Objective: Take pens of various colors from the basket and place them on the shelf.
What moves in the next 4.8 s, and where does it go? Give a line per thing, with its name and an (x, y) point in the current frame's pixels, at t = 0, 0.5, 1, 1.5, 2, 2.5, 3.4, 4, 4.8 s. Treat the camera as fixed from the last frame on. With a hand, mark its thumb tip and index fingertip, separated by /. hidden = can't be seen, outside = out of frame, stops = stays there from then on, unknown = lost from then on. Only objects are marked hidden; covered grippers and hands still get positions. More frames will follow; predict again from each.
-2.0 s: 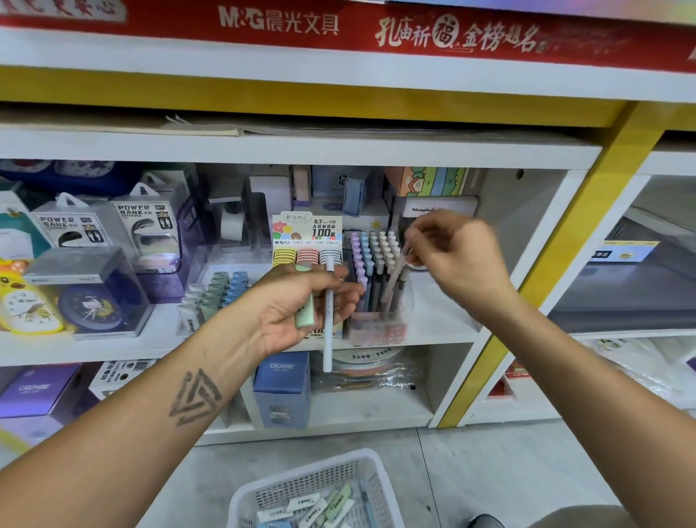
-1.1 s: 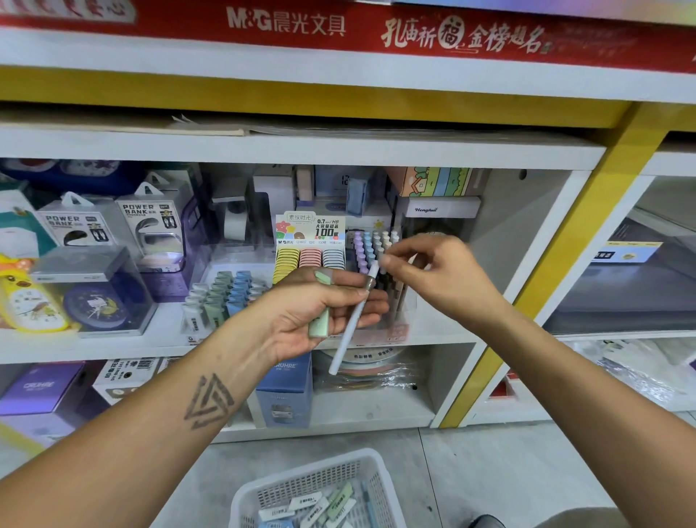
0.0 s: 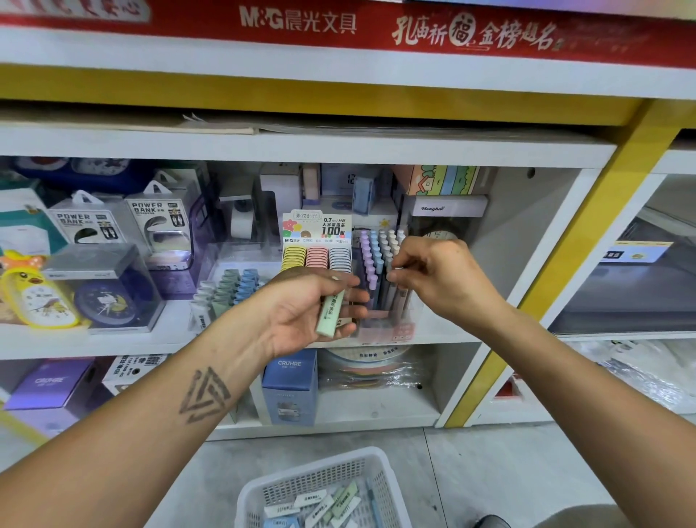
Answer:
pale green refill case: (331, 310) (347, 299) (284, 262) (236, 259) (212, 258) (230, 269) hidden hidden hidden
left hand: (346, 291)/(362, 287) (351, 291)/(367, 284) (228, 270)/(239, 264) (177, 321)/(201, 290) (167, 335)/(197, 287) (186, 334)/(219, 283) (252, 422)/(265, 416) outside outside
right hand: (390, 273)/(396, 274) (360, 260)/(356, 260) (307, 253)/(302, 245) (252, 243)/(246, 236) (219, 239)/(215, 235) (234, 255)/(227, 253) (306, 393)/(290, 398) outside outside

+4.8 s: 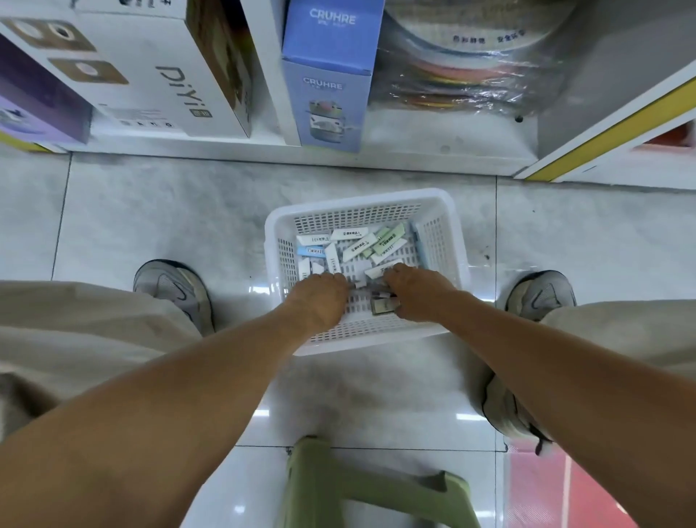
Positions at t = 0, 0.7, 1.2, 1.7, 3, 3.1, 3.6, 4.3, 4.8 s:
yellow pencil lead box: (384, 306) (387, 295) (349, 298) (346, 282) hidden hidden hidden hidden hidden
light blue pen: (420, 246) (420, 246) (420, 246) (416, 237) hidden hidden hidden outside outside
left hand: (330, 302)/(336, 290) (372, 274)/(367, 269) (378, 265)/(370, 280) (355, 270)/(355, 274) unknown
right hand: (400, 303)/(391, 283) (379, 277)/(383, 280) (361, 291)/(356, 284) (405, 267)/(413, 246) unknown

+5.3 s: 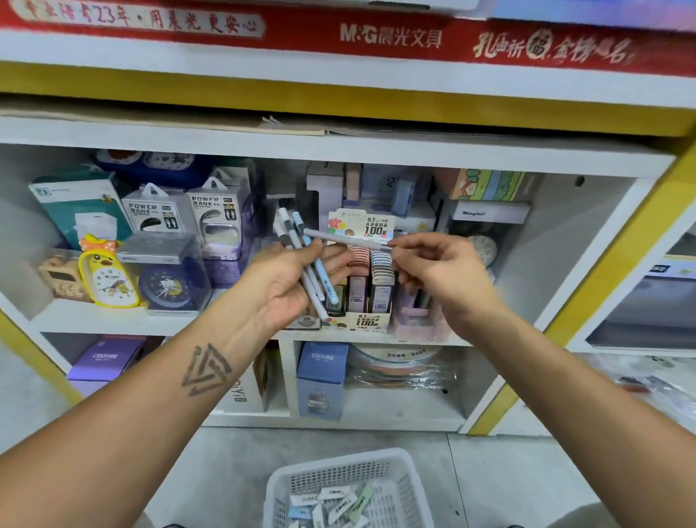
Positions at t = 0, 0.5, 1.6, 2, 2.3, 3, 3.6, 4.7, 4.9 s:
gray-brown pen: (348, 240) (468, 270) (452, 292) (452, 292) hidden hidden hidden hidden hidden
light blue pen: (315, 258) (368, 288) (400, 312) (397, 308) (402, 309) (407, 290) (442, 246) (443, 271) (430, 279)
light gray pen: (302, 256) (359, 285) (388, 307) (386, 299) (392, 299) (380, 298) (351, 288) (351, 298) (361, 304)
lilac-gray pen: (302, 272) (351, 296) (376, 320) (374, 314) (378, 317) (367, 314) (341, 301) (342, 310) (353, 314)
left hand: (325, 249)/(335, 246) (381, 279)/(383, 278) (414, 307)/(423, 302) (411, 303)/(420, 298) (419, 306)/(426, 299) (406, 304)/(412, 298) (375, 280)/(388, 287) (374, 281)/(380, 292) (373, 293)/(385, 294)
right hand: (401, 253)/(397, 249) (486, 225)/(493, 217) (471, 248)/(456, 239) (455, 250)/(446, 250) (416, 265)/(416, 257) (435, 259)/(417, 249) (441, 246)/(450, 188) (466, 225)/(459, 217) (442, 253)/(437, 247)

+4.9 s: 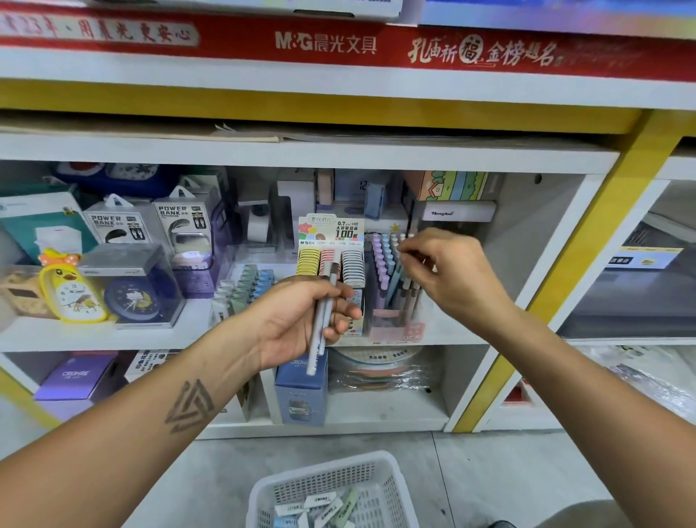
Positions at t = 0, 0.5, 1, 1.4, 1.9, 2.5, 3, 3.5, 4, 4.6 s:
light gray pen: (327, 308) (334, 311) (337, 313) (357, 304) (447, 276) (444, 276) (430, 279) hidden hidden hidden
lilac-gray pen: (320, 318) (324, 322) (326, 325) (341, 324) (361, 312) (370, 315) (373, 309) (388, 300) (384, 314) (402, 288)
left hand: (339, 296)/(352, 297) (346, 300)/(365, 299) (349, 303)/(367, 302) (367, 302)/(379, 301) (384, 294)/(400, 290) (381, 288)/(398, 290) (380, 288)/(393, 283) (374, 280)/(382, 276) (389, 291)/(400, 284) (360, 333)/(382, 307)
right hand: (406, 254)/(401, 248) (400, 262)/(398, 268) (400, 270)/(396, 273) (394, 264)/(386, 259) (475, 229)/(469, 222) (460, 247)/(453, 241) (436, 277)/(432, 268) (397, 278)/(395, 275) (383, 270)/(380, 254) (401, 275)/(404, 264)

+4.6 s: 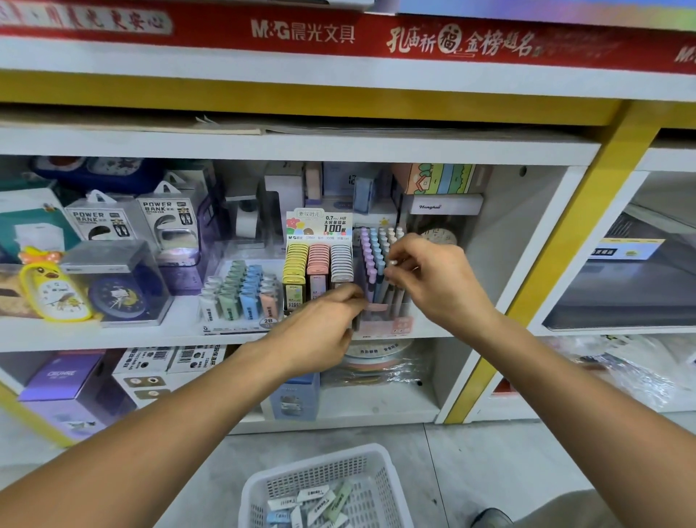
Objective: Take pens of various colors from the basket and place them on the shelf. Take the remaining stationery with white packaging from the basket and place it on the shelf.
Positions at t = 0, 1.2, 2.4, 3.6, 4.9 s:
bunch of white and green refill cases: (323, 506) (323, 506) outside outside (248, 401)
left hand: (349, 327)/(371, 300) (269, 517)/(259, 512) outside/(296, 515) outside/(318, 527) (264, 417)/(267, 412)
right hand: (389, 268)/(391, 258) (348, 514)/(347, 512) (319, 527)/(322, 504) outside (313, 382)/(312, 380)

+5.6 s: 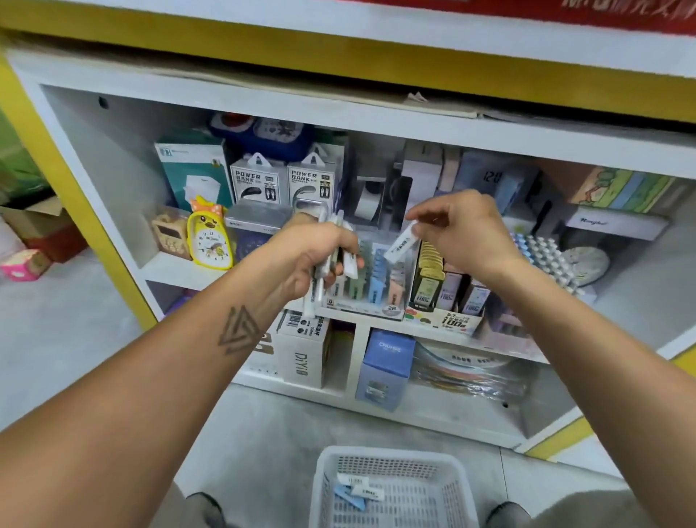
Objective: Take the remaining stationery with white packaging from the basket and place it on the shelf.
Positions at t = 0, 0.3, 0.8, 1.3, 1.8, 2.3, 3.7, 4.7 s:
white refill case: (350, 259) (348, 250) (360, 245) (364, 240) (385, 229) (405, 238) hidden hidden
bunch of white and green refill cases: (323, 265) (322, 258) (332, 256) (334, 250) (329, 247) (337, 251) (318, 212) (338, 226)
left hand: (351, 252)/(344, 246) (353, 245)/(350, 243) (364, 244)/(360, 241) (368, 238)/(355, 237) (362, 236)/(356, 234) (366, 229)/(368, 237) (315, 180)/(313, 186) (369, 241)/(362, 226)
right hand: (415, 225)/(406, 216) (417, 223)/(410, 224) (405, 247)/(395, 247) (388, 226)/(378, 224) (390, 219)/(390, 218) (413, 225)/(403, 217) (364, 277)/(352, 249) (361, 220)/(359, 213)

